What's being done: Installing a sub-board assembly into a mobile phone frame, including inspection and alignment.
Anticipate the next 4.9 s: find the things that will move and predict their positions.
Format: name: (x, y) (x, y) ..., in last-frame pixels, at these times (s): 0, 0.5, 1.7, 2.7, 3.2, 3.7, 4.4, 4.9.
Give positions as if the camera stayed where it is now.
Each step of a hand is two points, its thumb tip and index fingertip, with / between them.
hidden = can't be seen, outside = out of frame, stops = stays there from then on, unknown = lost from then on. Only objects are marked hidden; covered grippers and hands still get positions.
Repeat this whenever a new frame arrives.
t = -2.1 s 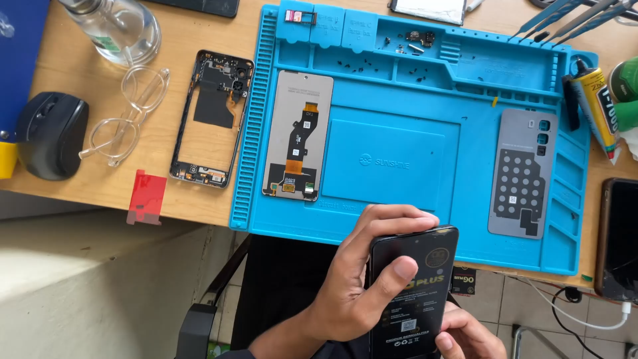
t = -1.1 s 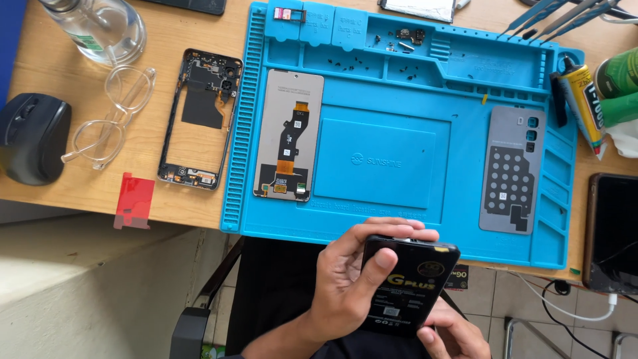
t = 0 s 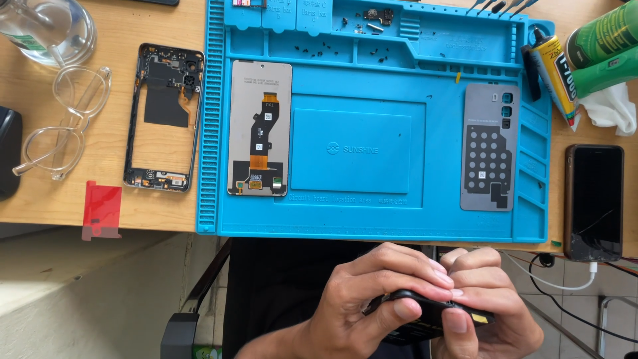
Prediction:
black phone display and frame assembly with flex cables: (431, 313) (452, 311) (450, 323) (465, 296) (447, 291) (439, 300) (430, 311) (432, 305)
left hand: (414, 309)/(443, 293) (430, 312)/(426, 287) (424, 314)/(421, 305) (392, 319)/(367, 243) (415, 295)/(400, 284) (407, 304)/(393, 294) (403, 319)/(388, 307) (403, 312)/(388, 300)
right hand: (457, 310)/(450, 296) (510, 306)/(494, 300) outside/(492, 306) (627, 340)/(603, 326) (573, 307)/(553, 295) (564, 322)/(545, 309) (499, 318)/(496, 310) (493, 310)/(484, 304)

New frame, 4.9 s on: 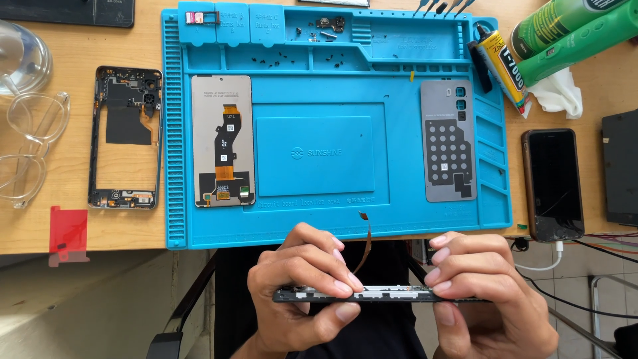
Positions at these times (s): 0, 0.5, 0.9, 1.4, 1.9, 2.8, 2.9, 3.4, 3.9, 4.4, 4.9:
black phone display and frame assembly with flex cables: (387, 295) (378, 285) (381, 286) (374, 292) (371, 281) (380, 265) (381, 262) (385, 263) (379, 261) (298, 257) (303, 269)
left hand: (358, 304)/(344, 295) (395, 294)/(385, 287) (393, 305)/(373, 274) (386, 307)/(369, 292) (400, 322)/(376, 276) (417, 280)/(413, 263) (421, 291)/(397, 256) (396, 281)/(369, 269) (381, 294)/(347, 244) (307, 307)/(264, 168) (262, 275)/(325, 181)
right hand: (443, 293)/(437, 289) (414, 288)/(411, 279) (433, 286)/(424, 277) (429, 292)/(420, 278) (431, 285)/(421, 272) (433, 276)/(434, 259) (432, 271)/(435, 256) (438, 278)/(443, 260) (436, 283)/(440, 265) (368, 355)/(374, 289) (345, 263)/(343, 256)

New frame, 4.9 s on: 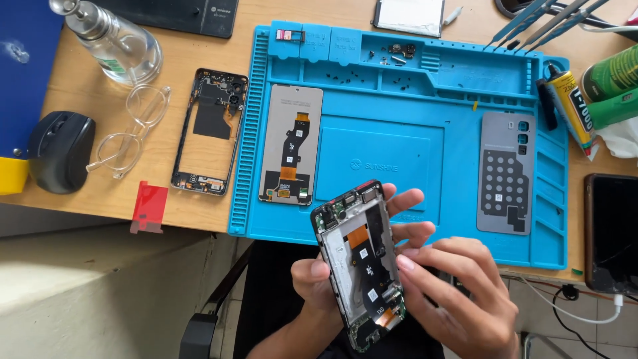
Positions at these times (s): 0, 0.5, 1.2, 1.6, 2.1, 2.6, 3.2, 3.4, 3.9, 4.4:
black phone display and frame assembly with flex cables: (361, 267) (362, 258) (360, 263) (360, 263) (359, 269) (360, 285) (366, 293) (368, 293) (368, 295) (370, 299)
left hand: (326, 265)/(387, 190) (325, 248)/(406, 191) (318, 245)/(402, 197) (315, 242)/(403, 195) (328, 262)/(403, 205) (341, 285)/(409, 218) (351, 294)/(415, 226) (351, 293)/(417, 226) (355, 294)/(418, 230) (348, 293)/(406, 245)
right hand: (400, 268)/(401, 261) (390, 285)/(372, 266) (377, 289)/(359, 276) (373, 289)/(359, 275) (433, 280)/(444, 266) (370, 258)/(364, 257) (375, 263)/(380, 262) (378, 263)/(383, 262) (382, 261)/(387, 262) (399, 283)/(400, 264)

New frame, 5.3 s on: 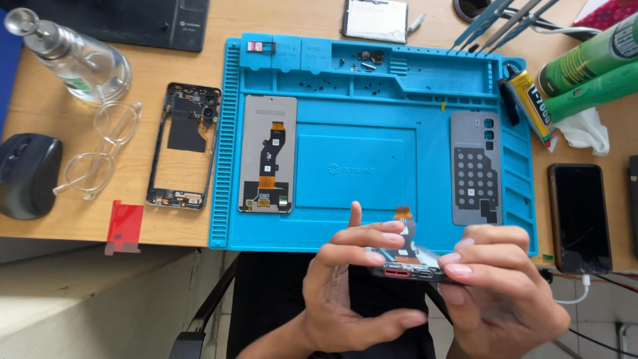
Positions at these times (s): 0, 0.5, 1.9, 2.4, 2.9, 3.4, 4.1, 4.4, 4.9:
black phone display and frame assembly with flex cables: (409, 265) (440, 266) (443, 258) (433, 253) (434, 253) (436, 258) (432, 255) (431, 253) (467, 233)
left hand: (416, 323)/(377, 262) (442, 282)/(433, 269) (442, 271)/(432, 263) (410, 265)/(395, 255) (412, 263)/(402, 256) (416, 266)/(406, 259) (411, 272)/(400, 250) (402, 270)/(388, 251) (325, 259)/(317, 255)
right hand: (452, 282)/(454, 267) (455, 284)/(449, 269) (479, 271)/(474, 263) (478, 262)/(478, 254) (479, 264)/(480, 253) (432, 267)/(432, 253) (437, 267)/(433, 256) (453, 269)/(447, 258) (597, 254)/(591, 241)

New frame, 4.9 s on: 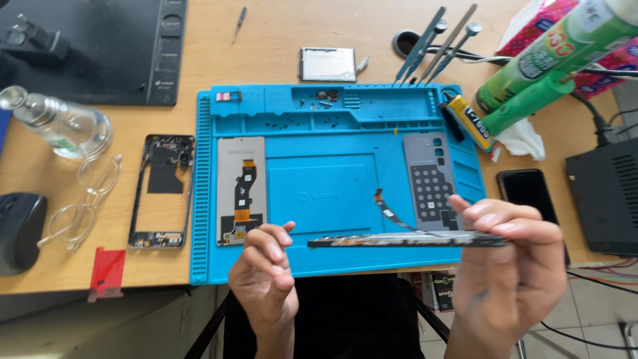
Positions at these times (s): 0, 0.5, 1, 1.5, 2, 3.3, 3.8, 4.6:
black phone display and frame assembly with flex cables: (407, 240) (390, 253) (376, 264) (378, 282) (379, 283) (359, 260) (369, 259) (374, 256)
left hand: (287, 278)/(283, 277) (364, 269)/(348, 255) (352, 275)/(332, 270) (365, 293)/(342, 289) (363, 290)/(342, 286) (389, 261)/(373, 249) (399, 266)/(377, 247) (362, 260)/(354, 254)
right hand: (505, 245)/(502, 235) (476, 242)/(467, 234) (517, 268)/(527, 222) (410, 287)/(459, 266) (411, 293)/(467, 299) (381, 272)/(410, 247) (392, 252)/(397, 250) (402, 252)/(405, 247)

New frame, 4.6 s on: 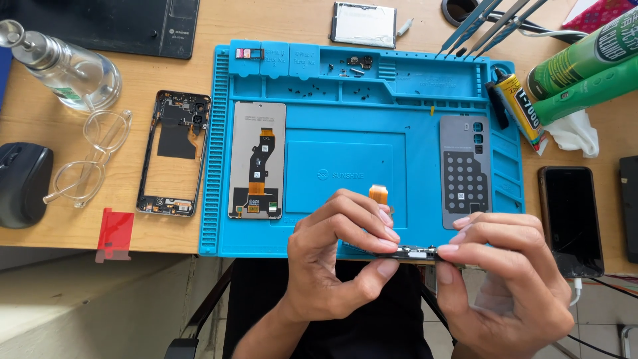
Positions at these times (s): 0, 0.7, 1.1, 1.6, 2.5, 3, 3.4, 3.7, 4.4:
black phone display and frame assembly with flex cables: (411, 254) (404, 254) (395, 256) (401, 269) (400, 273) (402, 275) (402, 276) (403, 276) (408, 283)
left hand: (397, 258)/(390, 251) (394, 262)/(387, 257) (384, 266)/(390, 257) (384, 270)/(391, 257) (389, 281)/(370, 259) (389, 282)/(359, 260) (389, 285)/(358, 265) (386, 286)/(365, 276) (384, 275)/(355, 272)
right hand: (443, 253)/(446, 247) (414, 256)/(421, 253) (422, 267)/(424, 260) (403, 277)/(420, 267) (396, 289)/(405, 282) (390, 316)/(430, 278) (397, 296)/(425, 299) (397, 297)/(432, 303) (391, 298)/(436, 281)

